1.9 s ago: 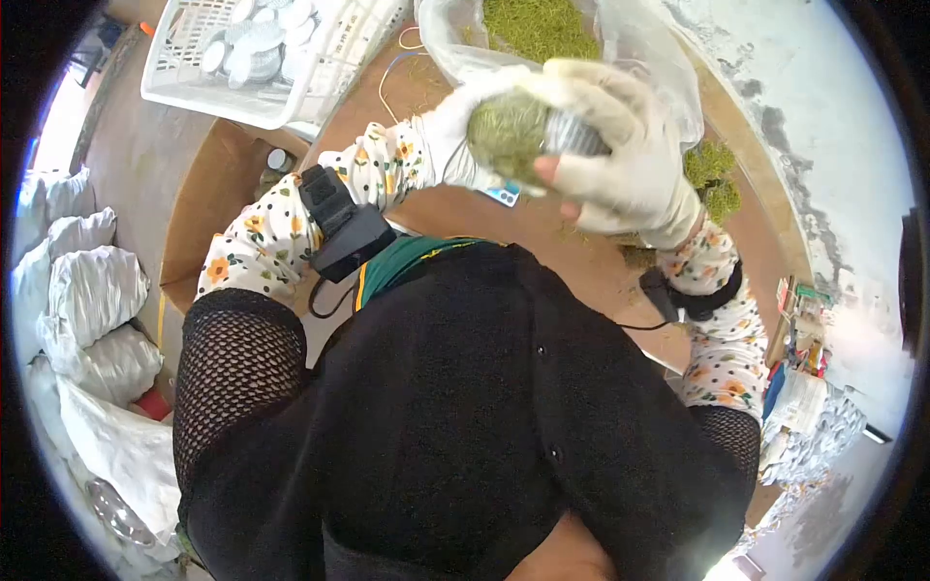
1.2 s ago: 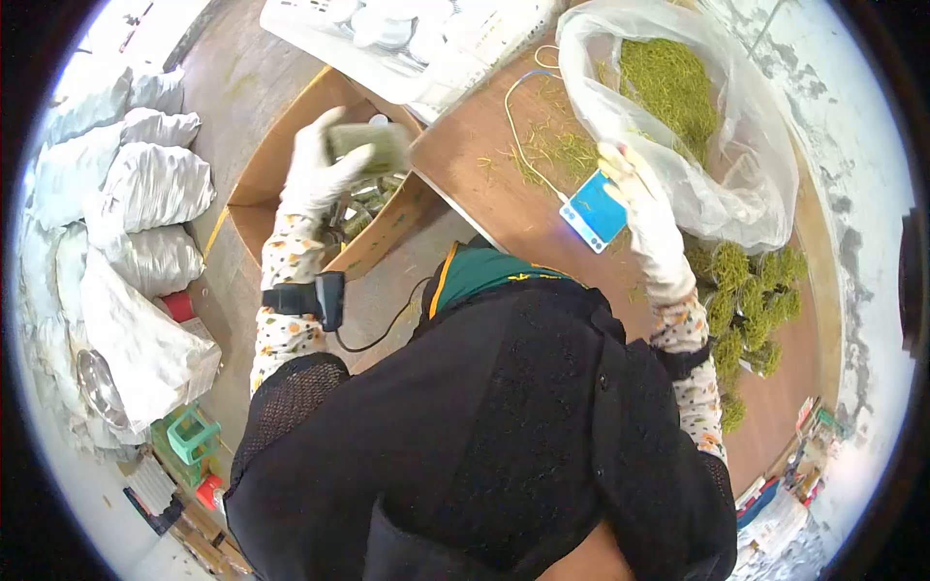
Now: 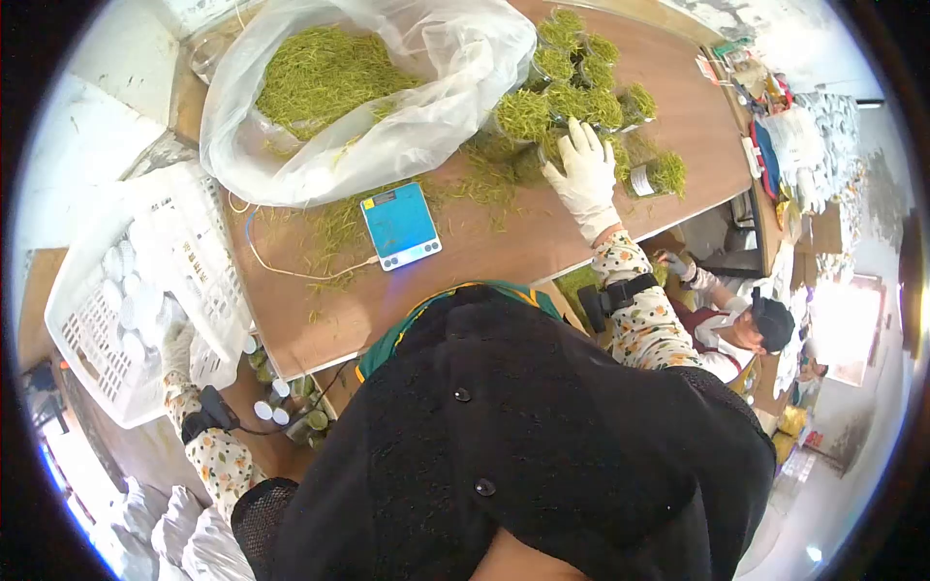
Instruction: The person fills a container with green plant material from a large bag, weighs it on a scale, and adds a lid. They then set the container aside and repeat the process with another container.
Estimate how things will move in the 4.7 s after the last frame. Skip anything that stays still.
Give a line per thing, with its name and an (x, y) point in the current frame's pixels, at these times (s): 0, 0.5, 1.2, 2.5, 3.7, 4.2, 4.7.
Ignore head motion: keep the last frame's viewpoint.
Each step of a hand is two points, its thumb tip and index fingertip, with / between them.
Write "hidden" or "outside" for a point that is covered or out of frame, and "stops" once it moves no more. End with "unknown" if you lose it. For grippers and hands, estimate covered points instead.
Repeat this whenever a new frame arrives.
clear labeled jar of green herbs: (546, 154) (537, 154) (394, 190) (473, 138) (354, 200) (290, 271) (299, 291)
round silver jar lid: hidden hidden (284, 266) (473, 132) (462, 211) (471, 211) (471, 211)
left hand: (189, 326)/(187, 324) (137, 384)/(125, 372) (297, 306)/(296, 302) (480, 233)/(463, 214) (393, 228)/(330, 180) (324, 285)/(244, 265) (335, 295)/(254, 293)
right hand: (547, 168)/(563, 139) (545, 172)/(557, 150) (410, 231)/(398, 198) (504, 187)/(454, 105) (459, 227)/(444, 202) (387, 75)/(397, 63) (375, 91)/(386, 73)

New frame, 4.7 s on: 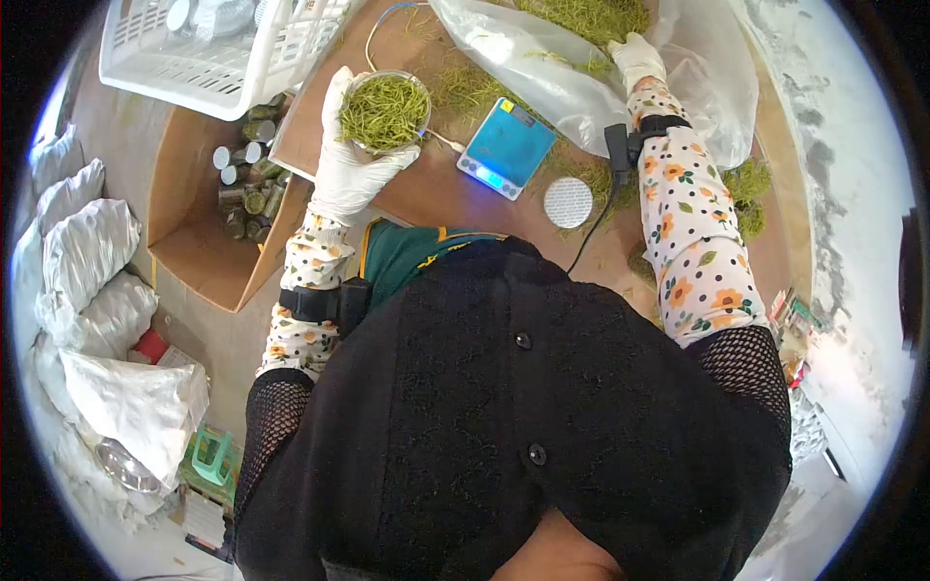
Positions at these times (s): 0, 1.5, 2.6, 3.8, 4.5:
clear labeled jar of green herbs: (385, 113) (536, 141) stops
handful of green herb strands: (622, 32) (697, 72) (616, 134) (556, 160) hidden
left hand: (414, 153)/(346, 73) (521, 193)/(521, 78) (413, 154)/(340, 75) (449, 129)/(492, 82) (442, 76)/(445, 66)
right hand: (606, 40)/(626, 40) (698, 63)/(697, 54) (619, 133)/(617, 110) (558, 158)/(569, 136) (623, 168)/(625, 140)

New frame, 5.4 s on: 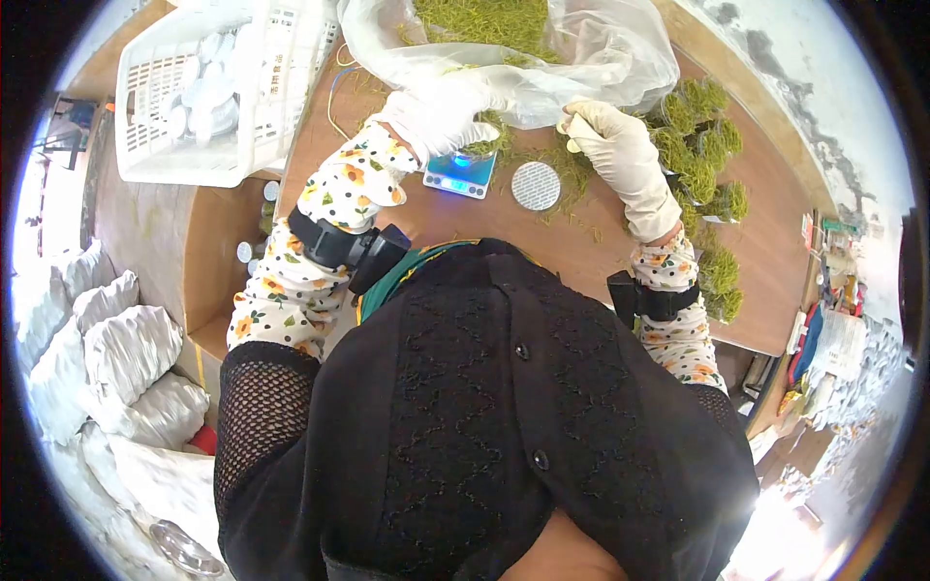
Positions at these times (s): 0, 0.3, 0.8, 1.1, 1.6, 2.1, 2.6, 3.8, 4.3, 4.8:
clear labeled jar of green herbs: (478, 134) (478, 134) (478, 134) (478, 134) (471, 130) (482, 136) (485, 134) (456, 136) stops
round silver jar lid: (535, 186) (535, 185) (530, 188) (532, 170) (500, 111) (501, 104) (512, 99) (463, 119) (468, 126) (476, 124)
left hand: (486, 124)/(500, 101) (465, 72)/(482, 35) (361, 144)/(352, 112) (369, 170)/(357, 126) (479, 176)/(455, 89) (497, 149)/(485, 109) (485, 138)/(485, 120) (460, 180)/(443, 99) (476, 168)/(455, 102) (473, 169)/(453, 92)
right hand: (570, 124)/(565, 110) (540, 175)/(537, 143) (532, 203)/(519, 166) (529, 185)/(524, 149) (485, 116)/(504, 77) (483, 110)/(501, 77) (494, 102)/(509, 69) (444, 130)/(445, 85) (448, 159)/(441, 108) (459, 151)/(451, 100)

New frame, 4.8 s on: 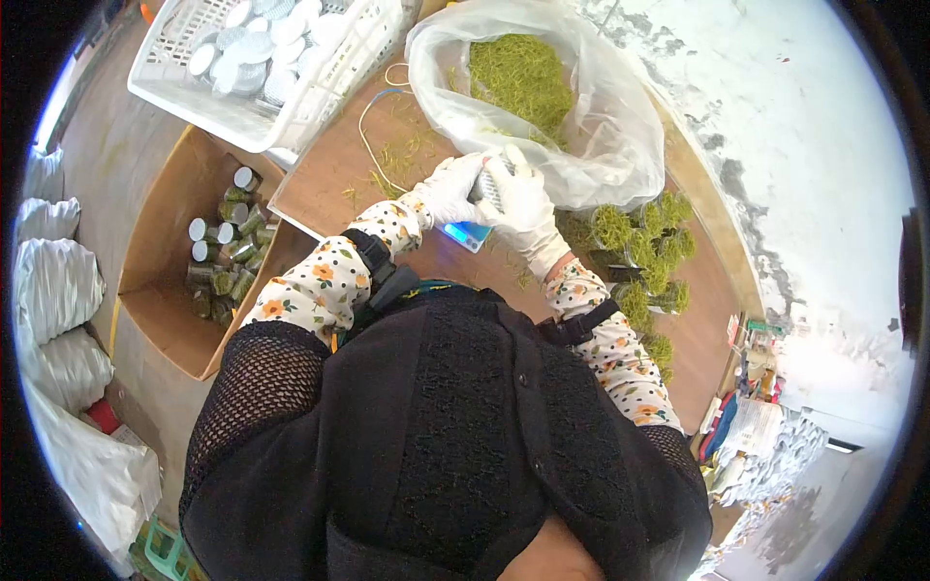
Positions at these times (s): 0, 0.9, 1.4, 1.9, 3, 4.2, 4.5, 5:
clear labeled jar of green herbs: (484, 190) (572, 157) (524, 233) (505, 155) (405, 181) hidden hidden hidden
round silver jar lid: (497, 184) (622, 172) (576, 259) (569, 176) (463, 185) hidden hidden hidden
clear jar heaped with green herbs: (603, 228) (603, 228) (603, 228) (603, 228) (603, 228) (605, 226) (601, 224) (532, 213)
left hand: (494, 223)/(497, 151) (576, 183)/(596, 107) (545, 171)/(562, 198) (527, 166)/(520, 111) (404, 145)/(395, 132) (396, 198)/(408, 159) (382, 200)/(392, 164) (382, 190)/(392, 156)
right hand: (485, 204)/(494, 158) (642, 150)/(625, 128) (559, 285)/(560, 286) (570, 147)/(555, 122) (528, 183)/(539, 154) (583, 233)/(610, 209) (587, 230)/(604, 212) (530, 226)/(545, 196)

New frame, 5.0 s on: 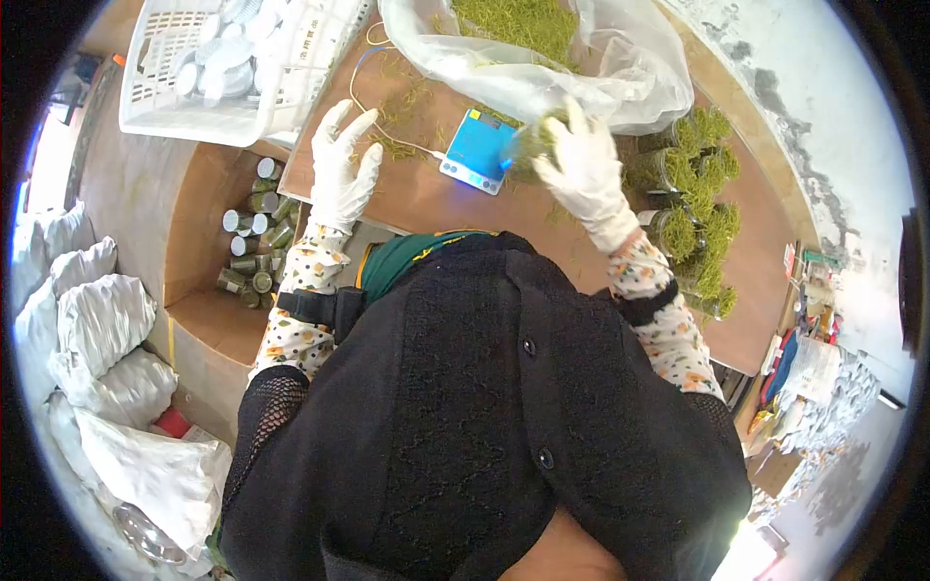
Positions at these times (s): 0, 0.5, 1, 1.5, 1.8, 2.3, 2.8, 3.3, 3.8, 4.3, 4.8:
clear jar heaped with green herbs: (541, 142) (495, 129) (505, 133) (504, 132) (511, 130) (428, 60) (410, 76) (450, 86) (467, 92) (511, 125) (507, 122)
right hand: (541, 157)/(551, 121) (485, 154)/(496, 110) (572, 152)/(583, 115) (557, 261)/(555, 256) (538, 201)/(530, 189) (511, 213)/(502, 195) (509, 206)/(500, 194) (508, 210)/(500, 194) (515, 207)/(507, 192) (563, 209)/(565, 195) (581, 199)/(609, 170)

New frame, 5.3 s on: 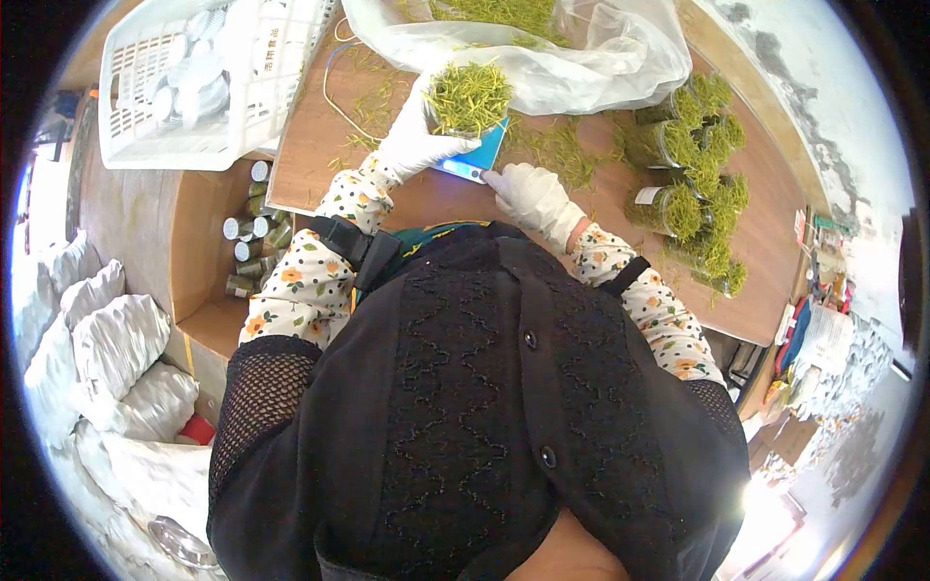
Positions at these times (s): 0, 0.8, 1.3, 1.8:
right hand: (502, 189)/(493, 180) (561, 170)/(571, 140) (505, 203)/(493, 187) (503, 191)/(501, 176)

